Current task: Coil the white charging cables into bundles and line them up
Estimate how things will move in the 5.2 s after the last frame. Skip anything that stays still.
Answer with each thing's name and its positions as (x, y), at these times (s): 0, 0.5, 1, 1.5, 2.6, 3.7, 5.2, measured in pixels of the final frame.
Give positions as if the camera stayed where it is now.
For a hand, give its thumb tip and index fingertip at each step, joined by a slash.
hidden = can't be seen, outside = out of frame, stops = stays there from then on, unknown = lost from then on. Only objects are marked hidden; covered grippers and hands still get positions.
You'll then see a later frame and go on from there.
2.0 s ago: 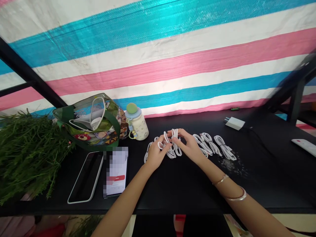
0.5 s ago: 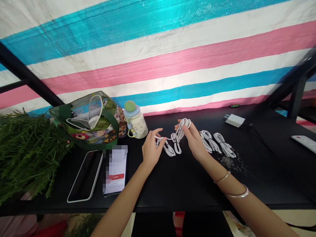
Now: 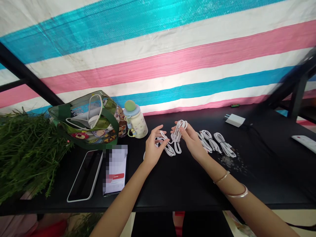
white charging cable: (179, 131) (177, 132) (180, 131) (183, 131) (185, 133) (182, 138) (176, 137)
left hand: (167, 139)/(163, 126) (166, 138)/(163, 127) (168, 138)/(165, 135) (167, 135)/(170, 135) (181, 161)/(187, 169) (167, 140)/(164, 152) (172, 142)/(169, 146)
right hand: (179, 126)/(173, 123) (177, 127)/(171, 125) (180, 124)/(174, 123) (181, 122)/(178, 122) (183, 122)/(177, 124) (177, 123)/(174, 129) (167, 134)/(167, 135)

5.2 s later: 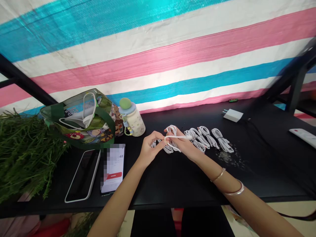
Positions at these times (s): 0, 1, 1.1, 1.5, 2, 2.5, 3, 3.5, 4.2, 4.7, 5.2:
white charging cable: (172, 135) (173, 134) (173, 134) (169, 140) (168, 138) (172, 135) (178, 135) stops
left hand: (168, 140)/(165, 144) (161, 134)/(155, 138) (162, 134)/(155, 138) (170, 136)/(158, 142) (170, 138)/(164, 146) (162, 135)/(166, 131) (172, 142)/(173, 136) (172, 144)/(174, 130) (166, 141)/(167, 139) (170, 142)/(172, 140) (172, 143)/(175, 143)
right hand: (164, 132)/(164, 133) (170, 127)/(165, 132) (170, 126)/(165, 131) (165, 138)/(162, 137) (159, 144)/(164, 140) (165, 134)/(167, 137) (179, 123)/(172, 131) (183, 122)/(174, 128) (183, 127)/(174, 130) (185, 127)/(176, 129) (183, 131)/(175, 129)

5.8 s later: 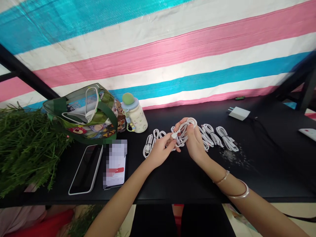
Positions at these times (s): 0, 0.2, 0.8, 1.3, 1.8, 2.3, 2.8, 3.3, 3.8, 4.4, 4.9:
white charging cable: (183, 130) (181, 131) (180, 131) (179, 131) (179, 132) (178, 131) (177, 134) (176, 133) (175, 133) (175, 137) (177, 136)
left hand: (176, 140)/(180, 141) (178, 142)/(176, 141) (173, 139)/(169, 142) (172, 138)/(167, 141) (172, 138)/(167, 141) (171, 138)/(169, 137) (173, 138)/(172, 135) (167, 138)/(171, 137) (166, 139)/(170, 137) (174, 139)/(180, 137) (172, 139)/(175, 136)
right hand: (190, 123)/(179, 125) (186, 127)/(177, 128) (195, 119)/(178, 126) (188, 120)/(179, 122) (178, 127)/(178, 124) (182, 124)/(177, 124) (180, 127)/(175, 128) (180, 127)/(173, 126) (179, 126)/(172, 126) (183, 123)/(171, 125) (173, 130)/(171, 126)

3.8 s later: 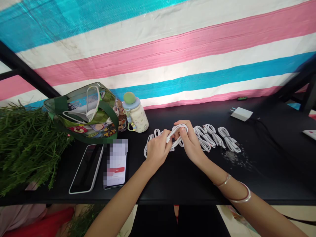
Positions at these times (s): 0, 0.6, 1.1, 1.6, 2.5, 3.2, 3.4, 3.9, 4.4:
left hand: (167, 139)/(171, 138) (175, 139)/(181, 137) (173, 139)/(176, 137) (172, 140)/(175, 134) (170, 141)/(173, 133) (172, 138)/(173, 129) (170, 137)/(172, 132) (168, 136)/(168, 135) (169, 137)/(169, 135)
right hand: (181, 126)/(174, 126) (185, 124)/(173, 125) (175, 131)/(173, 126) (180, 127)/(173, 127) (184, 124)/(177, 129) (183, 124)/(175, 128) (183, 123)/(174, 129) (174, 129)/(171, 130) (176, 124)/(174, 130)

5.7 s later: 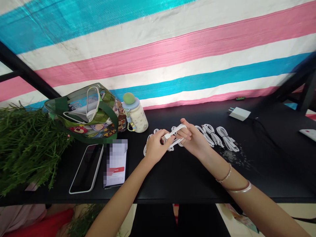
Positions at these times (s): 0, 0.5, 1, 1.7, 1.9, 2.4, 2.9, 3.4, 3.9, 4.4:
left hand: (172, 136)/(171, 138) (175, 132)/(172, 140) (170, 128)/(173, 138) (176, 137)/(173, 144) (176, 139)/(171, 146) (177, 135)/(170, 146) (178, 137)/(175, 145) (174, 132)/(172, 142) stops
right hand: (180, 119)/(183, 125) (180, 118)/(188, 121) (180, 119)/(186, 121) (181, 119)/(185, 119) (182, 122)/(183, 120) (181, 125)/(182, 123) (180, 126)/(181, 121) (184, 122)/(183, 119) (186, 127)/(183, 120) (185, 128)/(185, 124)

